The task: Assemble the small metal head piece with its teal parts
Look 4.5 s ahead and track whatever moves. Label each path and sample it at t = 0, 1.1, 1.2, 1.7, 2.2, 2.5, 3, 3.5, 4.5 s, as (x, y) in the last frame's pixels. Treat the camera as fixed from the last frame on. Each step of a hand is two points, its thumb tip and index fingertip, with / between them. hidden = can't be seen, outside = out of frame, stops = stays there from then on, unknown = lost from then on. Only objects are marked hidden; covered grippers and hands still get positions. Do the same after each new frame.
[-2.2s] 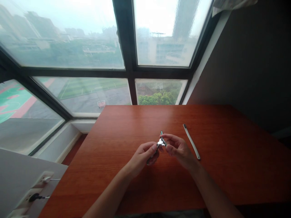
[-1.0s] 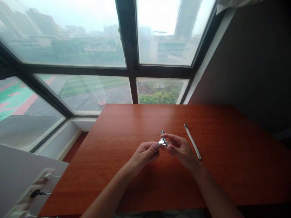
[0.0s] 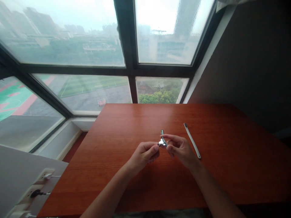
metal razor with grey handle: (158, 147) (159, 146) (159, 146) (160, 147) (160, 144) (159, 143) (159, 141) (162, 141) (156, 141)
left hand: (159, 146)/(161, 156) (159, 145)/(158, 157) (159, 145)/(158, 157) (158, 144)/(162, 153) (159, 144)/(161, 150) (159, 143)/(161, 149) (160, 147)/(162, 146) (161, 148)/(163, 147) (155, 139)/(159, 134)
right hand: (166, 147)/(160, 138) (166, 147)/(162, 138) (166, 147)/(162, 138) (167, 146)/(161, 138) (167, 143)/(163, 137) (166, 144)/(162, 137) (168, 139)/(166, 131) (165, 142)/(164, 134) (158, 143)/(155, 143)

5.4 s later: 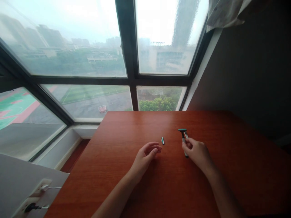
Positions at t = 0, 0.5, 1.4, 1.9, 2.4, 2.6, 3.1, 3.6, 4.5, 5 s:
small teal razor cartridge: (163, 140) (163, 140) (163, 140) (163, 140) (171, 146) (193, 142) (196, 147) (198, 149) stops
left hand: (159, 149)/(159, 145) (159, 150)/(159, 148) (159, 150)/(159, 150) (158, 150)/(160, 150) (159, 151)/(161, 151) (159, 151)/(160, 151) (158, 154)/(160, 151) (159, 154)/(160, 150) (159, 149)/(161, 148) (156, 152)/(162, 147)
right hand: (183, 143)/(184, 146) (186, 144)/(188, 148) (185, 143)/(187, 141) (165, 145)/(164, 141) (173, 149)/(172, 146) (193, 146)/(191, 139) (200, 150)/(193, 143) (202, 153)/(195, 145) (153, 142)/(153, 152) (153, 145)/(155, 156)

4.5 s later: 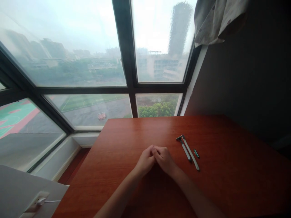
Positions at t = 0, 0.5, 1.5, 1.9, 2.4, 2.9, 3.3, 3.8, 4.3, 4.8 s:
right hand: (152, 147)/(152, 158) (153, 151)/(155, 161) (152, 150)/(154, 160) (153, 152)/(155, 162) stops

